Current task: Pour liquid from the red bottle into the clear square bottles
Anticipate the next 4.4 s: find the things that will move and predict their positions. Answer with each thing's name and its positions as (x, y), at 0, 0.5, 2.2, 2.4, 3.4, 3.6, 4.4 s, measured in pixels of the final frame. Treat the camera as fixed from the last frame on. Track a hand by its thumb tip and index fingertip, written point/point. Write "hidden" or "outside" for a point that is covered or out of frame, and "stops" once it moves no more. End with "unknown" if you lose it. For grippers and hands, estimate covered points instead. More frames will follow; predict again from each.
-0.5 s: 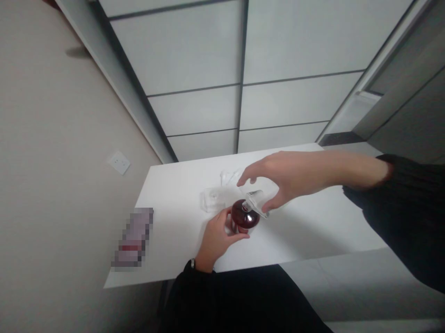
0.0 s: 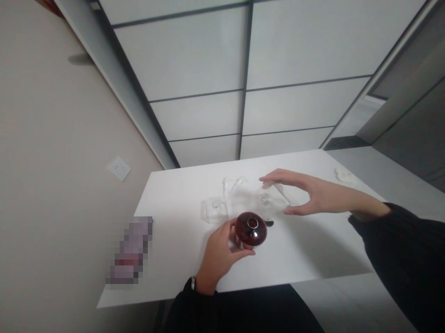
dark red bottle: (248, 231) (248, 235) (258, 236) (245, 236) (193, 253) (190, 255) (175, 264)
clear square bottle: (272, 199) (243, 194) (243, 200) stops
crumpled white tissue: (344, 175) (344, 175) (342, 172) (337, 185) (230, 235) (231, 234) hidden
left hand: (255, 253)/(242, 223) (253, 255)/(241, 222) (264, 251)/(251, 227) (251, 250)/(239, 226) (206, 262)/(188, 243) (204, 263)/(185, 246) (191, 271)/(165, 256)
right hand: (277, 212)/(258, 183) (248, 204)/(245, 185) (330, 176)/(335, 169) (329, 192)/(329, 183) (226, 263)/(222, 236) (228, 257)/(224, 233) (202, 294)/(203, 254)

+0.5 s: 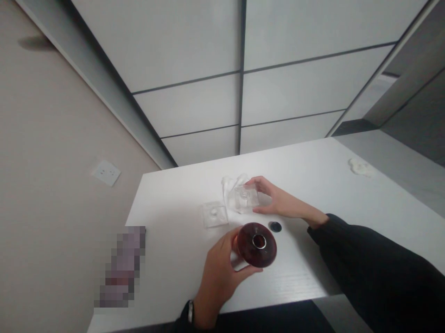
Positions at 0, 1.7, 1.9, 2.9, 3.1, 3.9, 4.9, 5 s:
dark red bottle: (253, 246) (265, 247) (250, 248) (190, 274) (187, 277) (168, 294) (183, 300) (181, 301)
crumpled white tissue: (359, 166) (359, 165) (353, 180) (232, 247) (234, 246) hidden hidden hidden
left hand: (259, 271)/(244, 231) (273, 266)/(256, 236) (257, 265)/(242, 236) (206, 284)/(184, 262) (202, 286)/(180, 265) (186, 302)/(155, 282) (205, 311)/(169, 284) (205, 312)/(169, 287)
right hand: (251, 211)/(247, 188) (344, 170)/(350, 161) (343, 189)/(343, 178) (229, 280)/(224, 248) (231, 272)/(225, 245) (203, 318)/(202, 271) outside/(205, 308) outside/(220, 295)

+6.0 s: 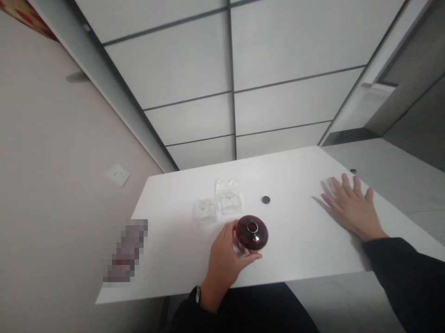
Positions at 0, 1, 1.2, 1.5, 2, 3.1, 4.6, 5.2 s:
dark red bottle: (250, 235) (256, 237) (263, 237) (267, 238) (265, 236) hidden (252, 226) (251, 225)
clear square bottle: (204, 210) (214, 223) (218, 227) (228, 236) (232, 237) stops
left hand: (257, 257)/(243, 225) (216, 234)/(210, 210) (222, 241)/(215, 214) (229, 250)/(227, 221) (235, 259)/(228, 223) stops
right hand: (322, 194)/(330, 179) (243, 252)/(256, 224) (250, 251)/(262, 222) (257, 252)/(263, 220) (262, 246)/(259, 217) unknown

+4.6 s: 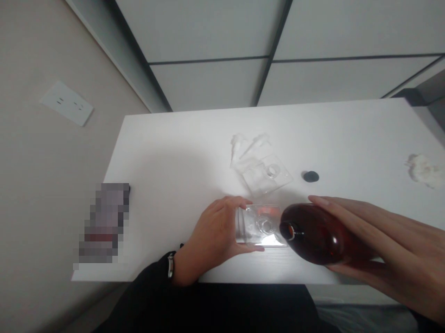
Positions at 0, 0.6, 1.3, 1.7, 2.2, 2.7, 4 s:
right hand: (330, 242)/(327, 205) (331, 243)/(323, 203) (338, 246)/(322, 206) (343, 244)/(323, 205) (343, 247)/(320, 205) (339, 243)/(318, 204) (346, 244)/(323, 206)

